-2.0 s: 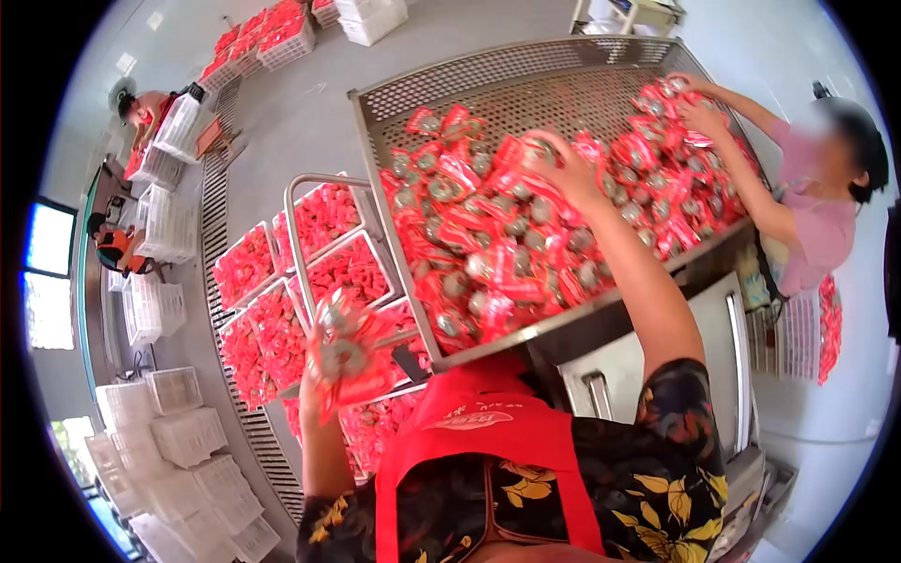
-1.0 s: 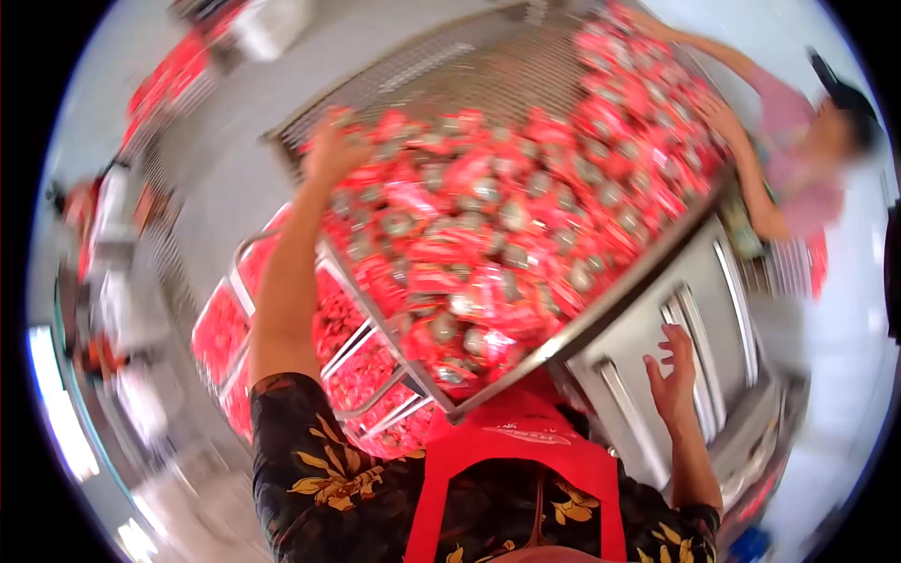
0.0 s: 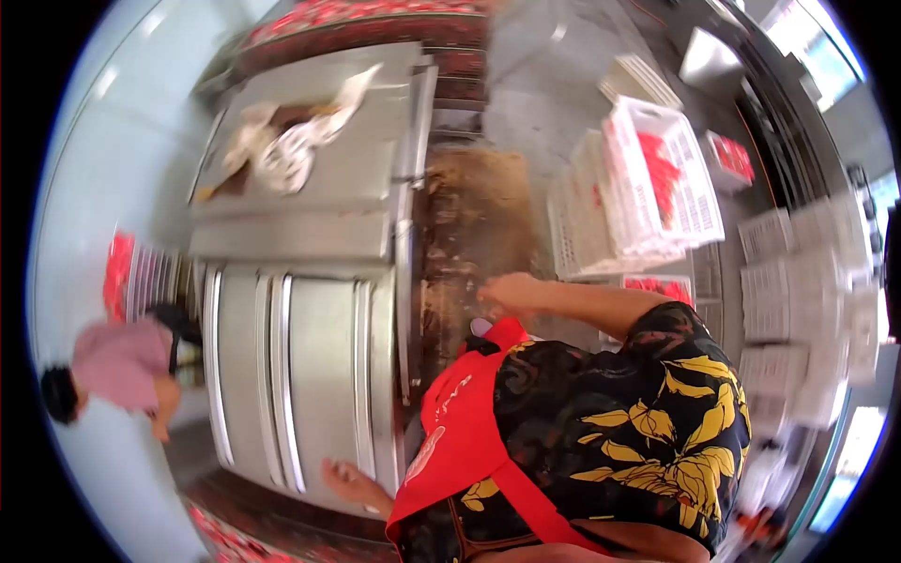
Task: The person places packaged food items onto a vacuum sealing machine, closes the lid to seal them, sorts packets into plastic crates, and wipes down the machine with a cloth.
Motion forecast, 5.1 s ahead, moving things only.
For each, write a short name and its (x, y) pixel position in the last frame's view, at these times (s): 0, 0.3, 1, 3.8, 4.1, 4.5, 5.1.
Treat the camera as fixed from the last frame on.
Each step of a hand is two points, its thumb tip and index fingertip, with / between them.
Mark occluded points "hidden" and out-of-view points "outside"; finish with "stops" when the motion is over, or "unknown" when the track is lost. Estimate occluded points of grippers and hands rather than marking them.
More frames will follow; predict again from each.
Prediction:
bunch of red egg packets: hidden hidden hidden (669, 190) (622, 132) (365, 266) (330, 437)
left hand: (342, 466)/(324, 460) (383, 334)/(379, 320) (438, 249)/(436, 243) (492, 302)/(487, 297) (452, 359)/(442, 353) (419, 420)/(408, 417) (408, 481)/(402, 481)
right hand: (497, 317)/(485, 301) (556, 270)/(553, 253) (673, 200)/(686, 201) (678, 179)/(680, 181) (630, 127)/(633, 120) (363, 265)/(346, 270) (330, 446)/(334, 467)

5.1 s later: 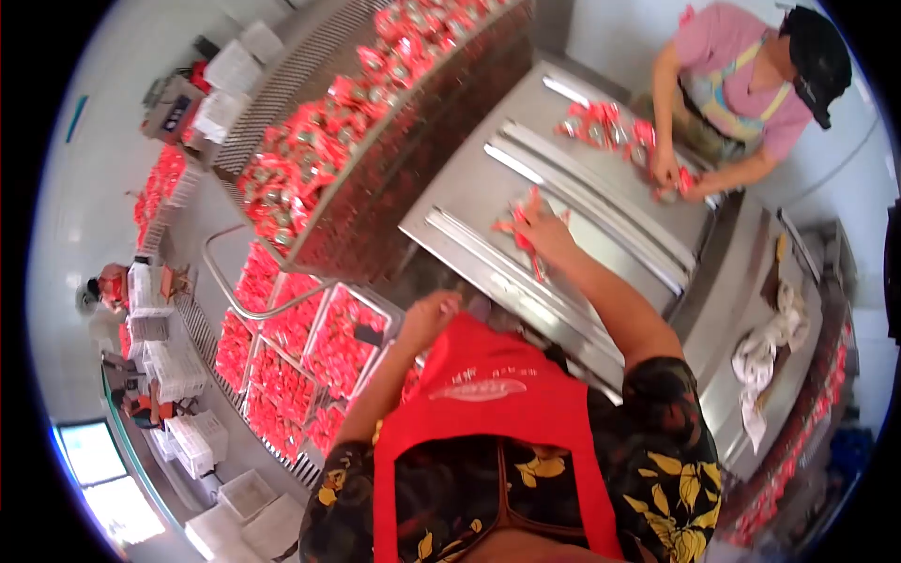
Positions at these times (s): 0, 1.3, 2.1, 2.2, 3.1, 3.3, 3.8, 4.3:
red egg packet: hidden (599, 298) (615, 309) (614, 310) (618, 311) (621, 313) (632, 326) (631, 340)
left hand: (455, 308)/(456, 298) (601, 293)/(599, 294) (599, 310)/(605, 302) (598, 310)/(604, 302) (601, 309)/(610, 301) (601, 311)/(612, 303) (621, 314)/(617, 317) (616, 332)/(609, 331)
right hand: (527, 239)/(504, 226) (609, 309)/(606, 310) (623, 332)/(631, 322) (624, 336)/(631, 325) (622, 337)/(633, 321) (623, 337)/(635, 322) (634, 352)/(639, 347) (635, 374)/(637, 366)

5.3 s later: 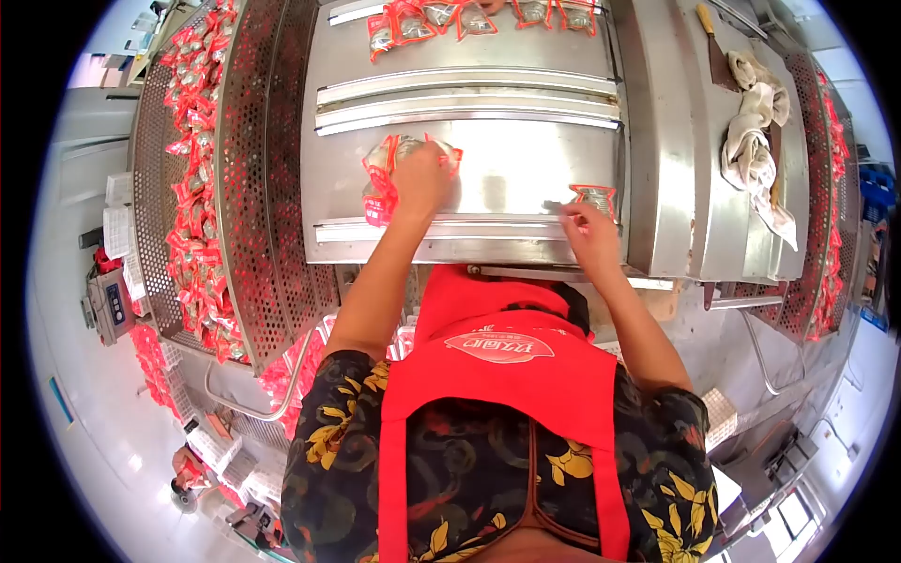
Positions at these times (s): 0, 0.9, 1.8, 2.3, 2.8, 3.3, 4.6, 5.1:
red egg packet: (442, 158) (532, 193) (544, 202) stops
red egg packet: hidden hidden hidden (463, 187) (480, 183) (487, 193) (487, 204) (487, 204)
red egg packet: hidden hidden hidden (435, 148) (435, 148) (435, 148) (424, 151) (396, 190)
left hand: (446, 168)/(437, 156) (512, 200)/(505, 183) (445, 234)/(438, 221) (430, 205)/(432, 204) (457, 194)/(443, 177) (464, 200)/(459, 188) (429, 174)/(423, 163) (401, 213)/(404, 196)
right hand: (567, 218)/(575, 199) (553, 208)/(557, 199) (453, 200)/(454, 207) (478, 191)/(479, 188) (507, 191)/(506, 182) (507, 214)/(516, 190) (456, 165)/(464, 146) (453, 208)/(455, 186)

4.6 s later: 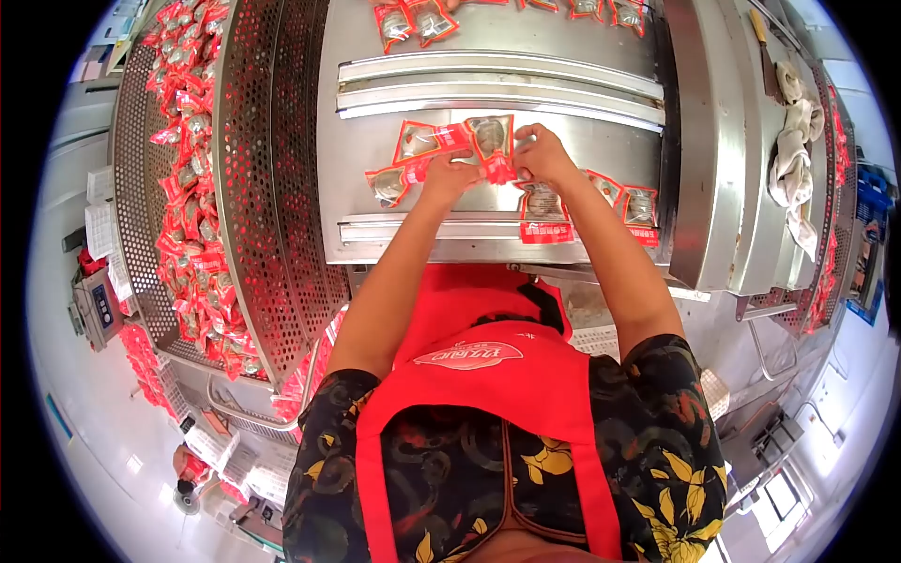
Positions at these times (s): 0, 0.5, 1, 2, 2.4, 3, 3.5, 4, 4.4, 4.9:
red egg packet: (493, 146) (481, 192) (479, 200) stops
red egg packet: (428, 139) (428, 139) (428, 139) (454, 169) (427, 177) (426, 180) (428, 192) (426, 201) stops
red egg packet: (394, 182) (394, 182) (394, 182) (394, 182) (394, 182) (394, 182) (394, 182) (394, 182) (378, 170) (367, 184)
left hand: (481, 168)/(469, 154) (447, 211)/(448, 191) (443, 197)/(439, 203) (423, 173)/(421, 168) (394, 198)/(392, 186) (395, 195)/(393, 189) (397, 211)/(394, 205) (387, 148)/(401, 153) (365, 181)/(367, 179) (347, 193)/(350, 182)
right hand: (511, 159)/(517, 138) (510, 208)/(513, 185) (488, 239)/(486, 224) (455, 182)/(456, 177) (443, 189)/(445, 171) (441, 197)/(445, 173) (447, 212)/(449, 187) (437, 243)/(440, 233) (402, 164)/(406, 155) (388, 186)/(385, 166)

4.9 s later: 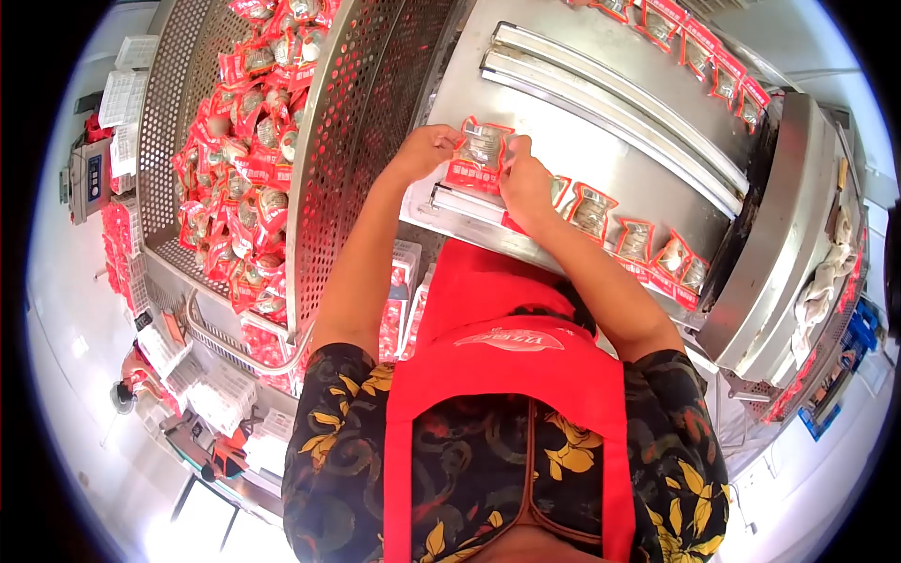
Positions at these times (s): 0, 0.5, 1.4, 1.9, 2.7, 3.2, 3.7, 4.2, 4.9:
red egg packet: (479, 155) (471, 174) (470, 178) (470, 178) (470, 178) (470, 178) (470, 178) hidden hidden
steel vacuum sealer lid: (793, 246) (793, 246) (793, 246) (793, 246) (793, 246) (793, 246) (789, 256) (807, 252) (681, 164)
left hand: (457, 156)/(462, 145) (444, 177)/(450, 166) (569, 270)/(577, 256) (603, 303)/(614, 295) (648, 316)/(664, 308) (618, 288)/(628, 280) (514, 372)/(511, 365) (495, 364)/(492, 357) (617, 404)/(619, 396)
right hand: (511, 170)/(515, 149) (475, 226)/(477, 211) (608, 298)/(617, 286) (662, 302)/(670, 293) (675, 387)/(679, 382) (754, 413)/(765, 409) (764, 405)/(769, 402) (765, 434)/(768, 432) (661, 392)/(671, 388)

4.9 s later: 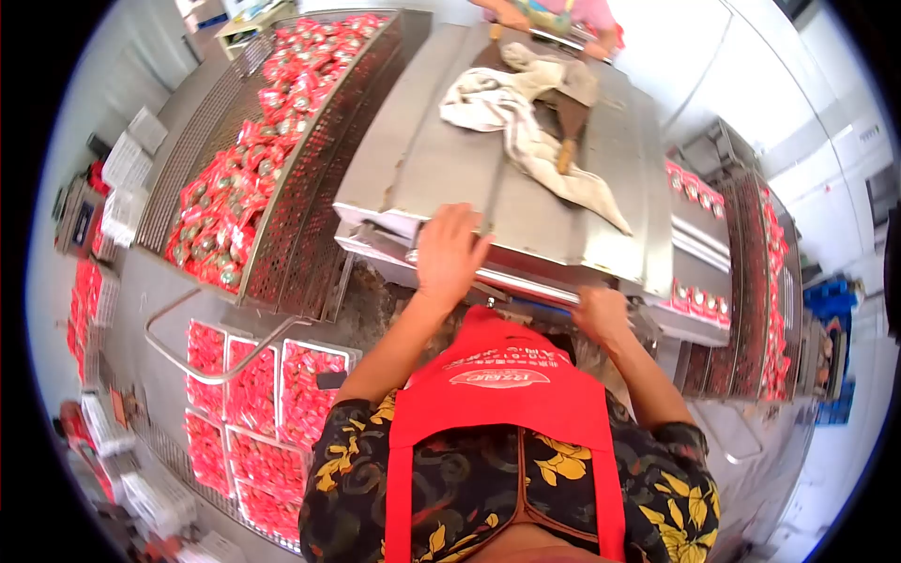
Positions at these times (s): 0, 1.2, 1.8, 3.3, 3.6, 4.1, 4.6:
steel vacuum sealer lid: (514, 155) (574, 168) (574, 168) (574, 168) (574, 168) (574, 168) hidden
bunch of red egg packets: (711, 305) (727, 297) (741, 286) (793, 381) (788, 386) hidden hidden
bunch of red egg packets: hidden (677, 273) (677, 268) (797, 326) (801, 329) (807, 343) (791, 394)
left hand: (486, 240)/(476, 217) (667, 282)/(666, 264) (674, 270)/(665, 259) (800, 319)/(787, 310) (804, 321)/(790, 312) (805, 344)/(803, 337) (779, 401)/(787, 405)
right hand: (571, 307)/(582, 303) (718, 298)/(734, 287) (728, 287)/(737, 279) (789, 371)/(797, 375) (786, 374)/(795, 382) (794, 416)/(801, 414) (718, 490)/(717, 498)

